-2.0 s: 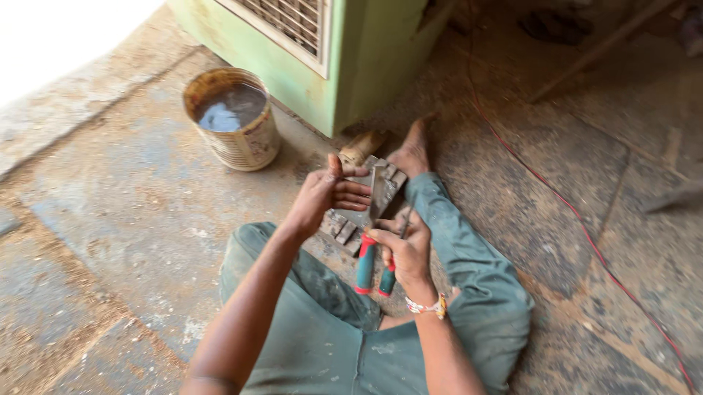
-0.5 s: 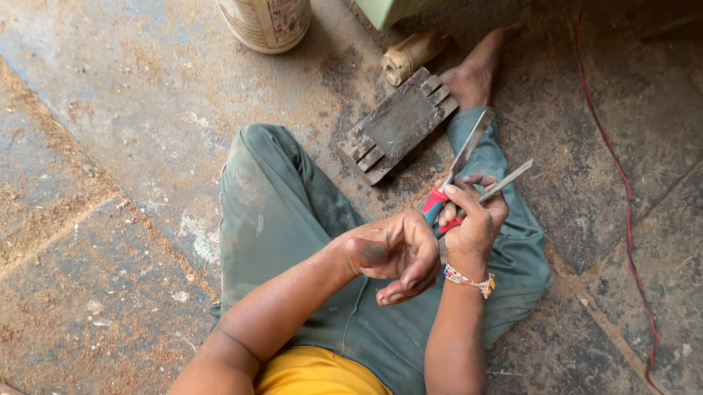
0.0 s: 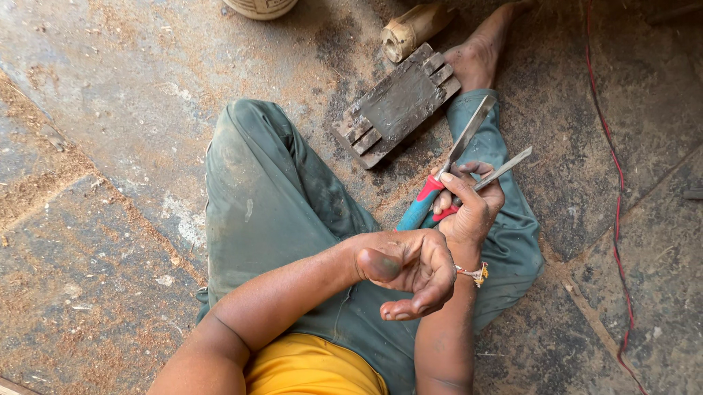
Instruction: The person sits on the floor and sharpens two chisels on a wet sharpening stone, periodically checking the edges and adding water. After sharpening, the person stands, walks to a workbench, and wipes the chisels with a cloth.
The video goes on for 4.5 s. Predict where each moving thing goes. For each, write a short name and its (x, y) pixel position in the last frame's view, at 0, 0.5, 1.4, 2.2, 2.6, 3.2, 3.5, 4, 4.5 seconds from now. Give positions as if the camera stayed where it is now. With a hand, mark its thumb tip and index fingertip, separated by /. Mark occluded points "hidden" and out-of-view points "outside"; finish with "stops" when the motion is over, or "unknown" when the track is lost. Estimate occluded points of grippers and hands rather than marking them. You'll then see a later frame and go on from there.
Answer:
wide chisel with red and teal handle: (438, 179) (437, 179) (437, 175) (434, 175) (421, 171) outside outside outside (12, 69)
narrower chisel with red and teal handle: (464, 199) (461, 198) (460, 199) (458, 195) (447, 196) (425, 179) (422, 169) outside outside
left hand: (375, 261)/(417, 307) (391, 299)/(430, 305) (379, 233)/(386, 283) (436, 219)/(436, 211) (418, 193)/(415, 171) outside outside outside (37, 96)/(15, 78)
right hand: (449, 175)/(468, 165) (446, 176)/(466, 167) (444, 176)/(463, 170) (441, 180)/(459, 171) (430, 171)/(454, 170) (422, 167)/(425, 151) (413, 164)/(418, 135) outside outside

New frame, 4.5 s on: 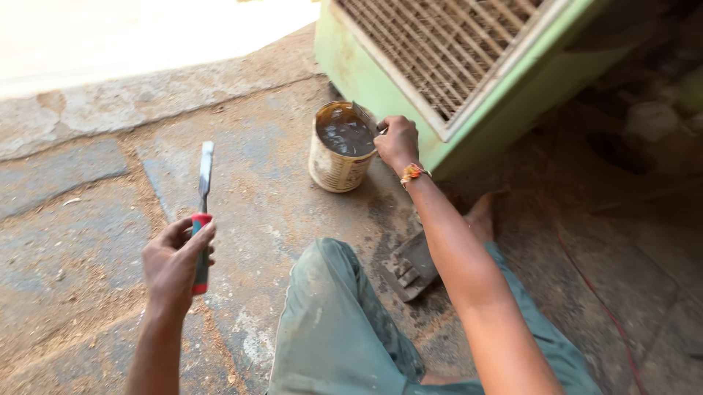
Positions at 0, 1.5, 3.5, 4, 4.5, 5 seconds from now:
wide chisel with red and teal handle: (203, 214) (630, 177) hidden hidden hidden hidden
narrower chisel with red and teal handle: (384, 133) (620, 165) hidden hidden hidden hidden
left hand: (214, 229)/(196, 219) (618, 186)/(616, 166) unknown
right hand: (379, 131)/(379, 127) outside unknown

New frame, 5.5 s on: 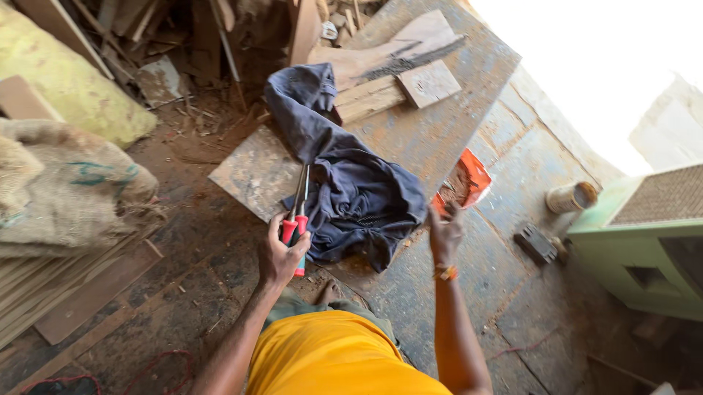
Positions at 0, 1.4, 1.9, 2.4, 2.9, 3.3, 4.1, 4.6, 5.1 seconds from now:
wide chisel with red and teal handle: (291, 219) (366, 241) (379, 220) (378, 221) (381, 240) (382, 255) (415, 279) (388, 227) (391, 234)
narrower chisel with red and teal handle: (301, 217) (353, 226) (353, 226) hidden hidden hidden hidden hidden hidden
dark blue cloth: (346, 181) (346, 169) (350, 172) (363, 189) (366, 187) (364, 195) (364, 197) (373, 195) (370, 192)
left hand: (308, 234)/(291, 215) (369, 159)/(361, 157) (378, 189)/(381, 195) (404, 191)/(402, 191) (398, 199)/(399, 201) (388, 207)/(395, 202) (371, 170)/(378, 181) (395, 208)/(401, 204) (393, 198)/(399, 194)
right hand: (430, 203)/(445, 201) (360, 235)/(369, 236) (372, 216)/(378, 215) (371, 221)/(381, 218) (371, 246)/(385, 239) (372, 262)/(385, 254) (405, 281)/(418, 279) (398, 229)/(382, 231) (400, 239)/(383, 238)

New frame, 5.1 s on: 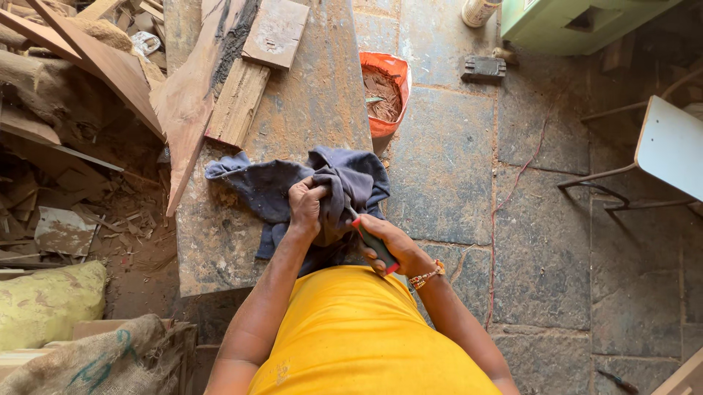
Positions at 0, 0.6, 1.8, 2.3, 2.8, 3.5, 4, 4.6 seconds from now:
wide chisel with red and teal handle: (355, 219) (370, 222) (365, 221) (377, 226) (383, 238) (385, 227) (367, 214) (364, 224)
left hand: (331, 181)/(332, 173) (332, 182)/(335, 178) (341, 197)/(344, 187) (331, 177)/(333, 187) (337, 195)/(341, 190) (323, 194)/(333, 186) (349, 186)/(352, 179) (330, 177)/(336, 170)
right hand: (365, 218)/(352, 227) (374, 229)/(369, 235) (366, 229)/(360, 234) (383, 234)/(374, 238) (388, 247)/(381, 248) (396, 237)/(381, 244) (382, 213)/(374, 245) (375, 228)/(375, 254)

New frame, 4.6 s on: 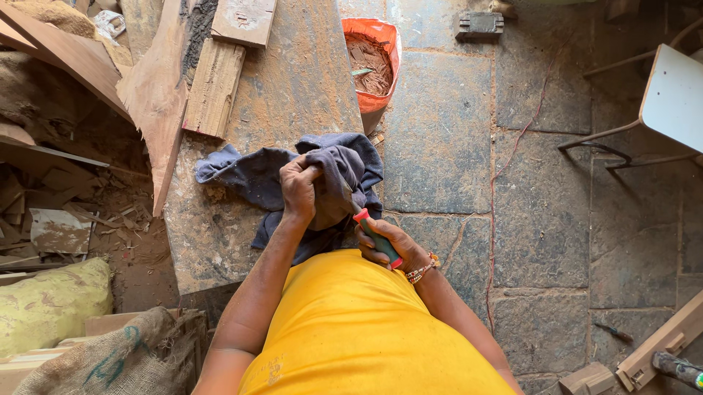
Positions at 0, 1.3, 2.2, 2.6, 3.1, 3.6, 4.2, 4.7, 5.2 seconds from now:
wide chisel with red and teal handle: (359, 214) (378, 199) (382, 211) (309, 241) (225, 236) stops
narrower chisel with red and teal handle: hidden hidden hidden hidden hidden hidden hidden (339, 230) (338, 206)
left hand: (319, 164)/(325, 157) (290, 149)/(294, 154) (251, 155)/(262, 144) (257, 101)/(275, 113) (266, 135)/(276, 138) (245, 140)/(260, 144) (214, 132)/(238, 137) (243, 140)/(263, 139) (251, 130)/(266, 130)
right hand: (371, 217)/(373, 243) (391, 200)/(384, 232) (373, 228)/(384, 220) (317, 255)/(322, 238) (224, 241)/(223, 224) (237, 240)/(242, 229) (308, 196)/(318, 210) (332, 217)/(325, 219) (334, 189)/(321, 189)

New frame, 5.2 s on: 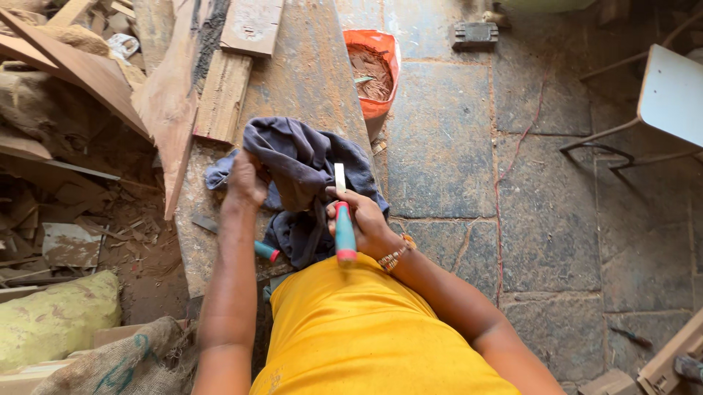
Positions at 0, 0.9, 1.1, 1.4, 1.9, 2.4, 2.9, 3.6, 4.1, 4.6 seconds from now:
narrower chisel with red and teal handle: (342, 204) (341, 214) (340, 207) (340, 210) (342, 192) (347, 198) (347, 200) (381, 192) (343, 194) (359, 211)
dark blue cloth: (299, 181) (307, 191) (301, 190) (302, 189) (311, 187) (316, 188) (314, 188) stops
left hand: (256, 133)/(271, 132) (313, 159)/(316, 153) (309, 155)/(315, 150) (314, 154)/(319, 148) (302, 155)/(302, 145) (300, 164)/(296, 153) (297, 159)/(298, 152) (266, 153)/(270, 155) (327, 167)/(328, 155) (321, 173)/(322, 167)
right hand: (337, 187)/(325, 188) (332, 199)/(330, 208) (337, 176)/(342, 172) (314, 173)/(315, 157) (346, 219)/(357, 211) (358, 226)/(366, 217) (358, 227)/(369, 219) (390, 218)/(396, 207) (355, 201)/(351, 225) (372, 221)/(376, 242)

